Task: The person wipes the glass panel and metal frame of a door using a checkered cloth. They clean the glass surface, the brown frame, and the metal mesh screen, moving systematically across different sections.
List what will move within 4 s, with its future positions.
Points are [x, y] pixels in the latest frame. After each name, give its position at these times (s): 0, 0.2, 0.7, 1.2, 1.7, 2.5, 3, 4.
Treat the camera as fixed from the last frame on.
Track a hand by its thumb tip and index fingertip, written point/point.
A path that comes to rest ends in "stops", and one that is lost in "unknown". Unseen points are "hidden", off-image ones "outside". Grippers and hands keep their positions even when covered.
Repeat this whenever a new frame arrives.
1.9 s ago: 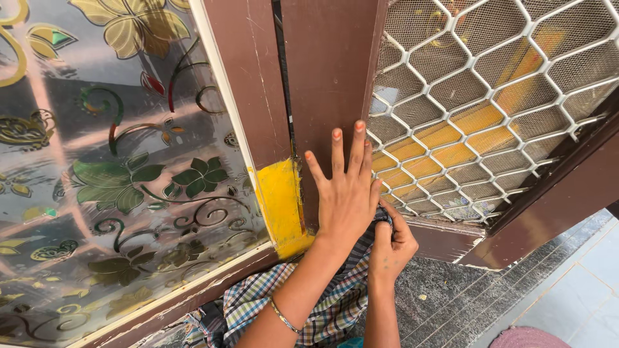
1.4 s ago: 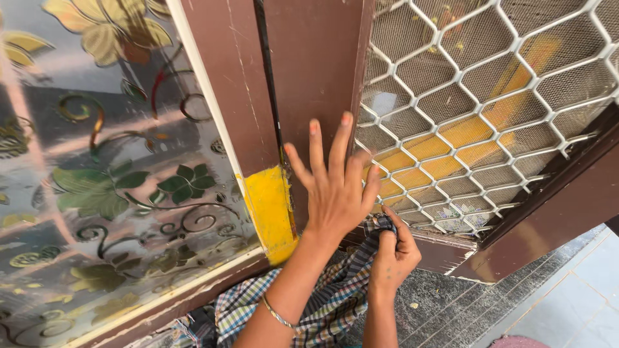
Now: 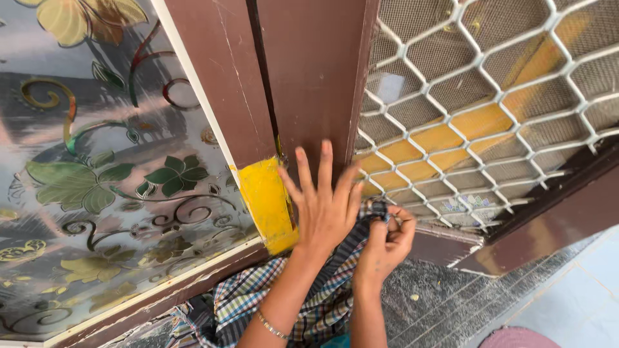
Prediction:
checkered cloth: [324, 285] [328, 280] [321, 278] [319, 279] [325, 280] [321, 279] [335, 277] [270, 296]
brown-framed mesh screen door: [450, 116] [436, 128] [413, 148] [400, 151] [419, 136] [414, 149] [418, 139] [418, 139]
left hand: [358, 185]/[356, 163] [366, 160]/[355, 147] [349, 170]/[343, 174] [347, 174]/[352, 161] [375, 143]/[370, 140] [359, 174]/[352, 174] [373, 168]/[372, 163] [406, 202]/[396, 176]
right hand: [379, 218]/[389, 210] [385, 219]/[393, 211] [393, 220]/[400, 211] [401, 220]/[408, 214] [404, 222]/[412, 215] [408, 221]/[414, 215] [409, 221]/[416, 214] [413, 220]/[418, 217]

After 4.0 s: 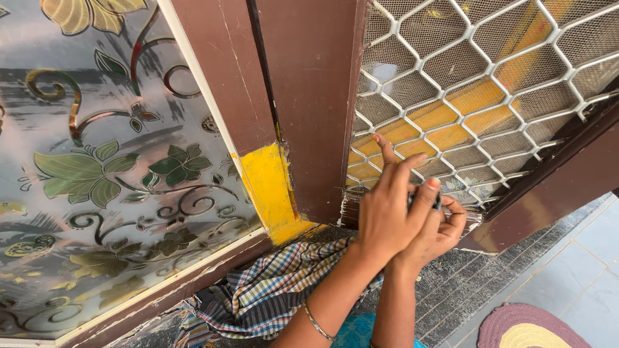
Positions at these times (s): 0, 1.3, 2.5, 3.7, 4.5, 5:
checkered cloth: [290, 285] [331, 278] [322, 254] [328, 264] [328, 263] [322, 252]
brown-framed mesh screen door: [450, 106] [461, 98] [442, 89] [445, 96] [456, 102] [452, 91]
left hand: [432, 182]/[419, 157] [363, 141]/[377, 113] [358, 132]/[369, 108] [360, 136]/[371, 112] [362, 142]/[371, 115] [357, 101]/[355, 69]
right hand: [434, 202]/[439, 200] [432, 199]/[436, 193] [382, 171]/[390, 150] [390, 156]/[435, 128] [400, 172]/[439, 143] [397, 177]/[436, 147]

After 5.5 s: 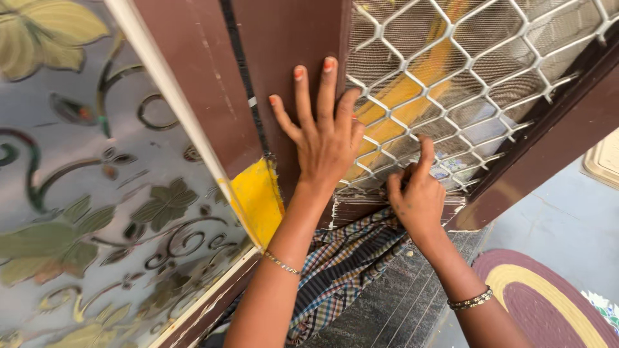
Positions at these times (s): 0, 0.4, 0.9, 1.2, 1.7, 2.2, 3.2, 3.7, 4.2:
checkered cloth: [339, 259] [344, 263] [344, 259] [333, 254] [326, 264] [308, 264] [402, 304] [404, 298] [409, 302]
brown-framed mesh screen door: [440, 102] [434, 110] [434, 97] [450, 87] [463, 90] [467, 104] [430, 85] [428, 88] [426, 91]
left hand: [351, 110]/[352, 91] [352, 107]/[357, 90] [350, 116]/[349, 103] [357, 116]/[356, 108] [351, 137]/[352, 125] [361, 129]/[360, 104] outside outside outside
right hand: [397, 172]/[428, 137] [400, 176]/[433, 139] [404, 194]/[430, 152] [399, 198]/[435, 163] [400, 222]/[434, 173] [405, 207]/[440, 166] [574, 229]/outside [579, 216]/outside [582, 217]/outside

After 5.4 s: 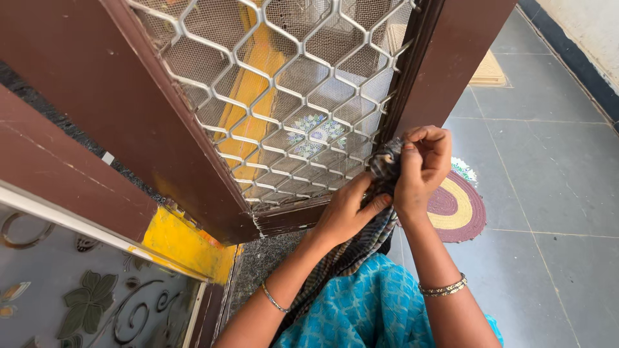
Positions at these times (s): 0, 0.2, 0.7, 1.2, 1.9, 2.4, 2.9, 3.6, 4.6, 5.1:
checkered cloth: [363, 237] [359, 224] [350, 222] [344, 223] [350, 219] [366, 193] [348, 213] [350, 218] [245, 226] [239, 269]
brown-framed mesh screen door: [285, 106] [285, 106] [291, 109] [289, 107] [285, 100] [277, 79] [279, 69] [284, 83] [317, 98] [291, 96]
left hand: [389, 195]/[383, 177] [369, 173]/[363, 174] [359, 127]/[358, 93] [353, 120]/[360, 89] [350, 122]/[354, 84] [351, 123]/[357, 87] [347, 126]/[356, 90] [344, 130]/[354, 97] [183, 139]/[131, 104] [189, 169]/[128, 114]
right hand: [410, 145]/[415, 142] [394, 145]/[401, 130] [401, 139]/[407, 121] [384, 130]/[382, 109] [387, 143]/[402, 84] [413, 115]/[428, 98] [389, 97]/[394, 77] [391, 107]/[396, 75] [222, 71]/[224, 53] [227, 148]/[224, 132]

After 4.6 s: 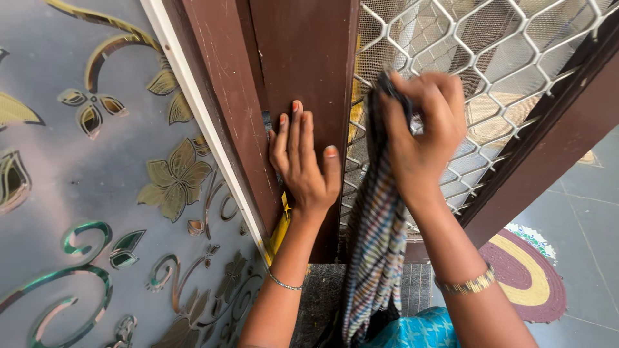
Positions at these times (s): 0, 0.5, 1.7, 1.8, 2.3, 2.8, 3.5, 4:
checkered cloth: [377, 222] [346, 266] [385, 203] [395, 186] [437, 69] [432, 64] [396, 132] [409, 157]
brown-framed mesh screen door: [445, 130] [432, 124] [449, 73] [461, 71] [490, 40] [497, 18] [478, 23] [464, 50]
left hand: [331, 146]/[305, 114] [342, 168]/[311, 120] [352, 138]/[346, 103] [359, 107]/[355, 67] outside outside outside [447, 74]/[427, 24]
right hand: [389, 98]/[400, 85] [354, 160]/[358, 147] [434, 105]/[444, 94] [462, 63]/[494, 45] outside outside [401, 5]/outside [450, 56]/[458, 32]

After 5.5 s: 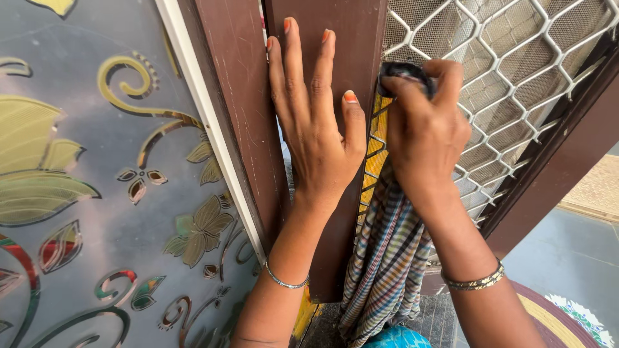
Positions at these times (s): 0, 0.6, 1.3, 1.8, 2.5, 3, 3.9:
checkered cloth: [389, 237] [390, 229] [385, 234] [389, 231] [389, 231] [386, 249] [385, 239]
left hand: [344, 91]/[322, 35] [338, 93]/[323, 49] [345, 96]/[316, 48] [340, 97]/[318, 54] [340, 99]/[319, 56] [331, 93]/[326, 55] [331, 97]/[328, 59]
right hand: [404, 93]/[394, 78] [385, 74]/[394, 37] [415, 89]/[412, 55] [391, 88]/[387, 56] [382, 117]/[384, 83] [383, 128]/[383, 96] [386, 122]/[393, 86]

